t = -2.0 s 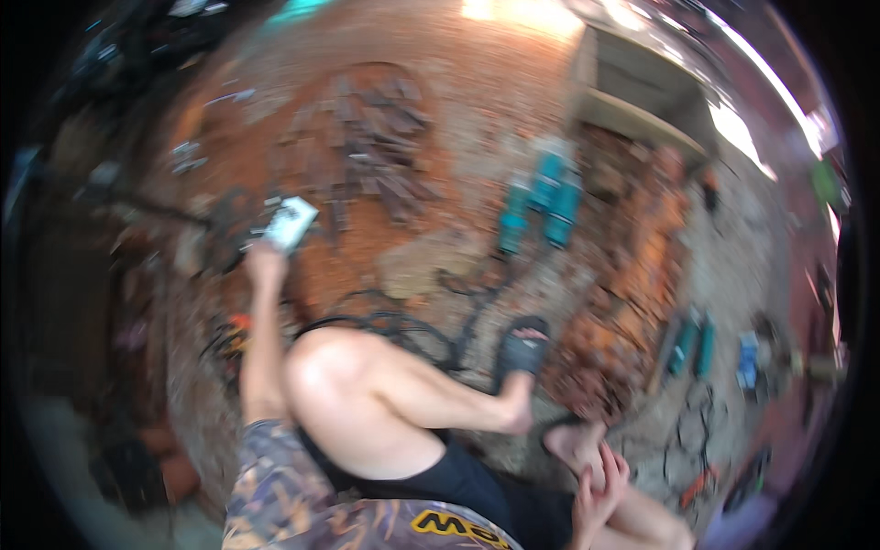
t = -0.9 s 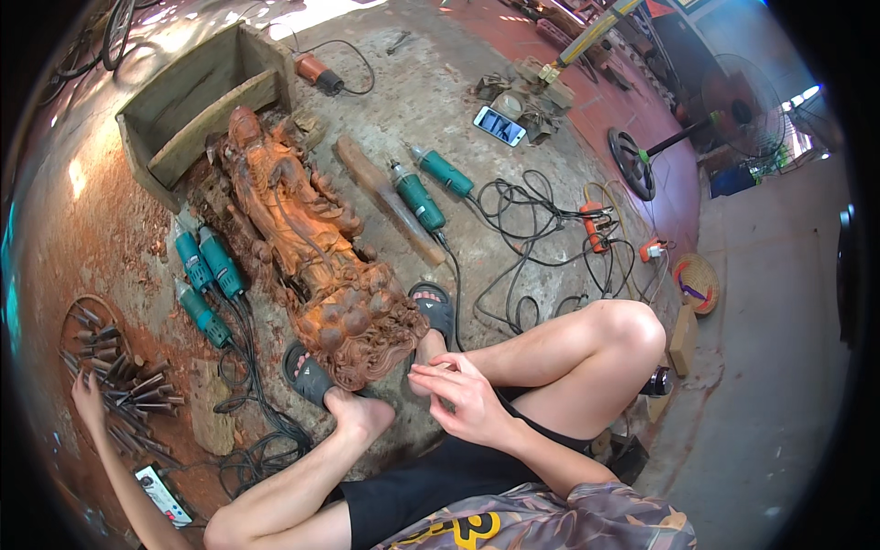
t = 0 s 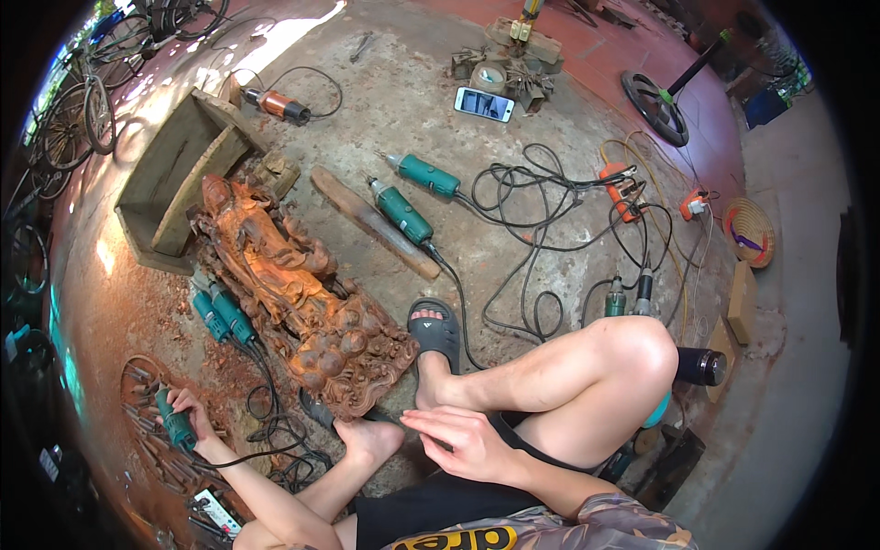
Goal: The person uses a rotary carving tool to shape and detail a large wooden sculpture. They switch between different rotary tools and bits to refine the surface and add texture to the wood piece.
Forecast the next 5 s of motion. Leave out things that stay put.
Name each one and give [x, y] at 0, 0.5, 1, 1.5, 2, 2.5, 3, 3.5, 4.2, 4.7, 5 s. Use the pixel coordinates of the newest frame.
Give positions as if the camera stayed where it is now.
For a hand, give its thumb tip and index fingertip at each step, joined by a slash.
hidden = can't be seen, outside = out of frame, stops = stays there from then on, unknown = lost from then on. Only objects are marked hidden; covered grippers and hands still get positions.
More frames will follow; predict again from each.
teal rotary tool with silver nose and black label: [176, 419] [432, 432] [474, 469] [465, 467] [449, 475] [443, 477] [442, 477] [437, 477] [481, 487] [531, 466] [508, 465]
left hand: [165, 406]/[168, 387] [383, 428]/[373, 396] [441, 475]/[453, 438] [449, 449]/[442, 426] [434, 453]/[427, 437] [428, 454]/[420, 439] [431, 451]/[414, 441] [422, 453]/[412, 438] [454, 462]/[465, 444] [470, 437]/[469, 424] [448, 422]/[445, 408]
right hand: [425, 437]/[405, 415] [455, 482]/[436, 404] [513, 501]/[461, 457] [532, 472]/[474, 451] [517, 492]/[459, 466] [508, 495]/[452, 470] [506, 496]/[450, 471] [503, 496]/[446, 473] [558, 506]/[509, 495] [486, 503]/[493, 462] [454, 487]/[459, 451]

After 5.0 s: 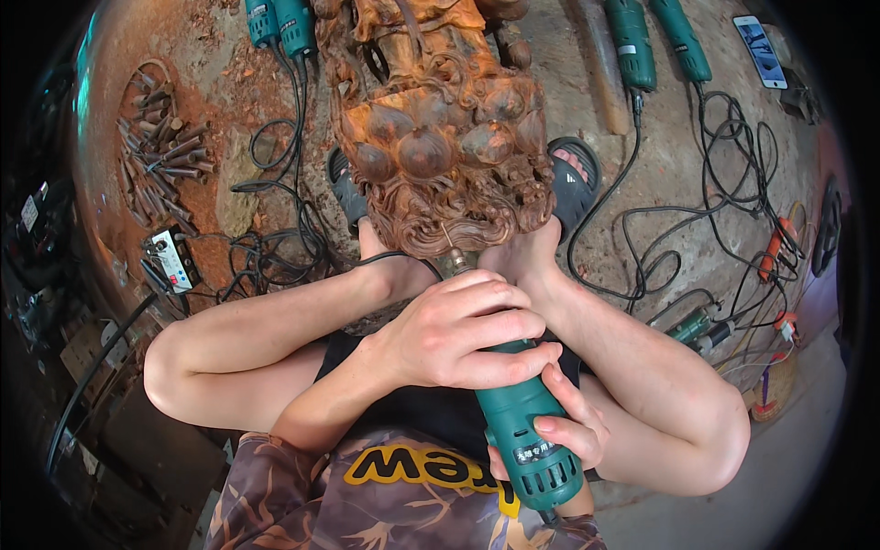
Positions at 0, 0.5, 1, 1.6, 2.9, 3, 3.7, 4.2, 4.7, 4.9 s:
teal rotary tool with silver nose and black label: [520, 406] [514, 386] [517, 390] [508, 395] [499, 401] [497, 400] [490, 404] [501, 406] [521, 391] [525, 403]
left hand: [531, 357]/[550, 351] [526, 342]/[539, 335] [530, 345]/[539, 343] [524, 352]/[533, 344] [514, 359]/[529, 350] [513, 358]/[526, 351] [513, 365]/[525, 354] [521, 365]/[538, 353] [517, 344]/[540, 335] [519, 354]/[551, 344]
right hand: [475, 445]/[524, 425] [470, 434]/[523, 407] [472, 434]/[528, 413] [472, 434]/[515, 421] [460, 466]/[514, 433] [453, 478]/[510, 433] [450, 454]/[502, 434] [483, 447]/[503, 439] [480, 438]/[535, 422] [484, 479]/[542, 438]

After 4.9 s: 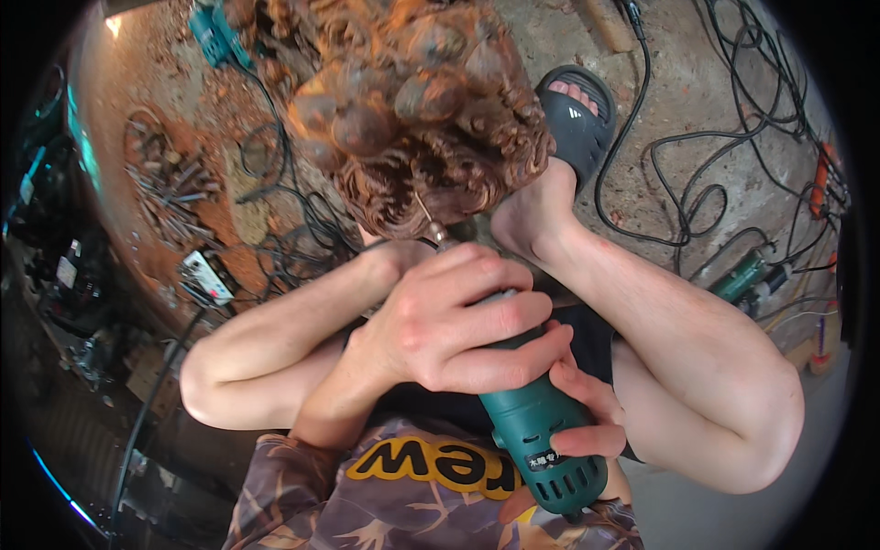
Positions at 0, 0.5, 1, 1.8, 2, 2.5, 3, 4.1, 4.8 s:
teal rotary tool with silver nose and black label: [529, 399] [506, 382] [507, 374] [526, 373] [532, 376] [529, 387] [524, 392] [518, 409] [527, 409]
left hand: [526, 338]/[556, 328] [509, 324]/[540, 306] [501, 320]/[534, 296] [519, 318]/[544, 296] [521, 323]/[539, 304] [521, 335]/[537, 318] [521, 337]/[531, 320] [532, 355]/[540, 340] [536, 362]/[546, 340]
right hand: [488, 479]/[544, 444] [513, 451]/[518, 416] [510, 447]/[519, 406] [495, 442]/[544, 408] [486, 440]/[550, 416] [503, 458]/[558, 415] [486, 461]/[549, 426] [479, 455]/[539, 458] [460, 495]/[547, 460]

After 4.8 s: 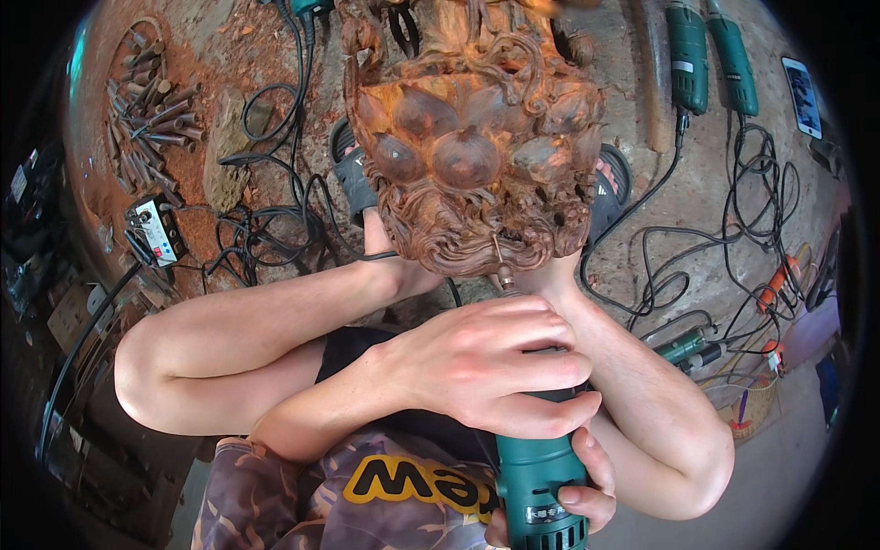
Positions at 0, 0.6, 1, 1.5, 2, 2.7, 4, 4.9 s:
teal rotary tool with silver nose and black label: [539, 447] [454, 440] [406, 422] [179, 114] [237, 54] [242, 37] stops
large carved wooden sculpture: [470, 76] [470, 76] [470, 76] [470, 76] [470, 76] [470, 76] [518, 41] [523, 14]
left hand: [551, 408]/[573, 395] [466, 400]/[504, 406] [422, 403]/[442, 412] [134, 123]/[143, 95] [199, 51]/[218, 29] [210, 29]/outside [479, 99]/[404, 76] [434, 86]/[375, 71]
right hand: [479, 521]/[567, 489] [509, 525]/[513, 481] [465, 498]/[465, 466] [523, 420]/[544, 385] [519, 386]/[535, 351] [523, 376]/[541, 341] unknown

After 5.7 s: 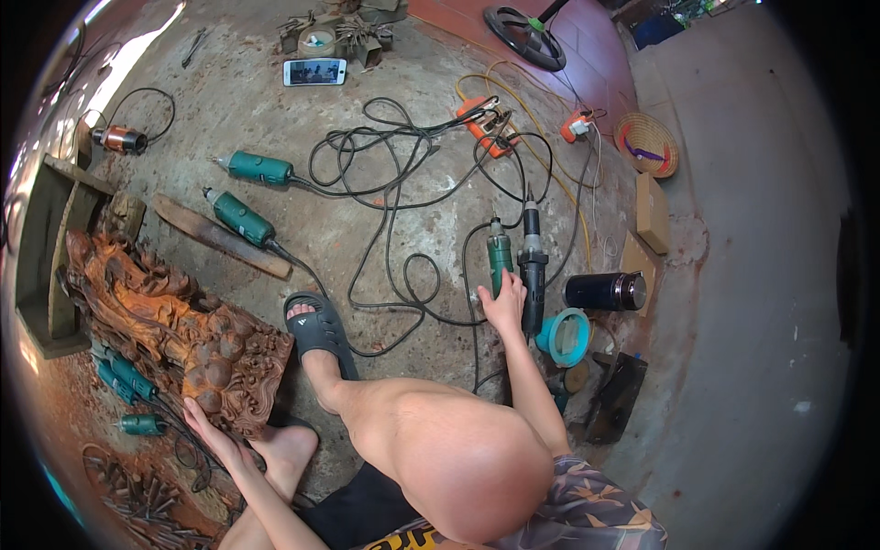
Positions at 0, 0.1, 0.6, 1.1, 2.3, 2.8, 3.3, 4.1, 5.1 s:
large carved wooden sculpture: [172, 330] [169, 328] [195, 355] stops
dark green rotary tool with black nose: [242, 219] [242, 219] [242, 219] [245, 221] [306, 434] [297, 427] [292, 424] stops
left hand: [186, 398]/[185, 397] [184, 400]/[176, 402] [182, 399]/[165, 401] [211, 416]/[203, 413] [321, 409]/[312, 396] [317, 405]/[303, 391] stops
right hand: [480, 289]/[504, 269] [483, 284]/[509, 262] [349, 242]/[357, 208] [254, 235]/[265, 227] [353, 503]/[343, 468] [347, 505]/[334, 471] [337, 499]/[326, 463] [330, 485]/[317, 442] [338, 482]/[322, 431]

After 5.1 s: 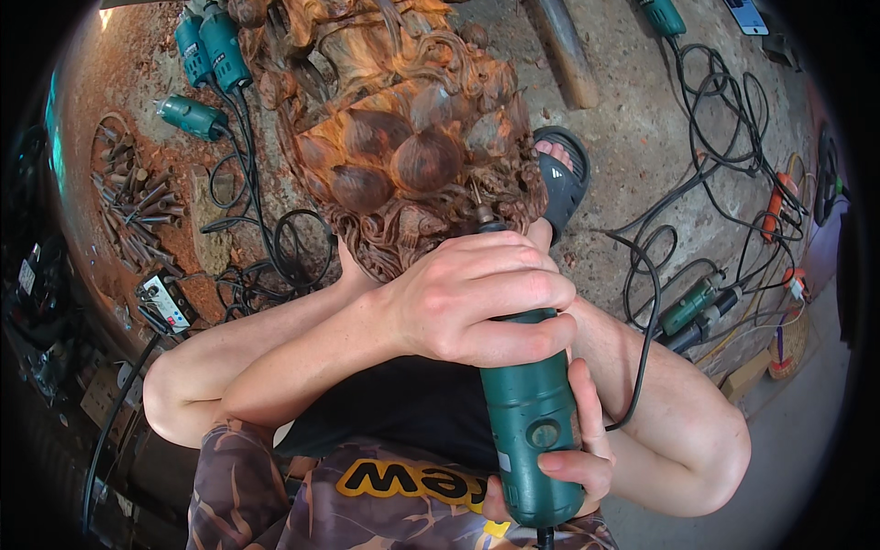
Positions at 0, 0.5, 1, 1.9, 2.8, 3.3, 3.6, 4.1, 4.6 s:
dark green rotary tool with black nose: [527, 388] [526, 387] [529, 382] [528, 381] [531, 379] [534, 378] [539, 375] [557, 373] [560, 366]
left hand: [536, 343]/[550, 325] [541, 347]/[562, 329] [540, 343]/[554, 326] [544, 338]/[562, 323] [548, 343]/[557, 326] [545, 342]/[562, 325] [542, 341]/[564, 324] [557, 337]/[579, 323] [561, 322]/[576, 311]
right hand: [487, 473]/[557, 434] [485, 470]/[560, 420] [494, 477]/[566, 398] [555, 485]/[565, 326] [549, 480]/[523, 320] [541, 483]/[504, 332] [547, 481]/[516, 327] [538, 471]/[526, 340] [543, 481]/[550, 349]

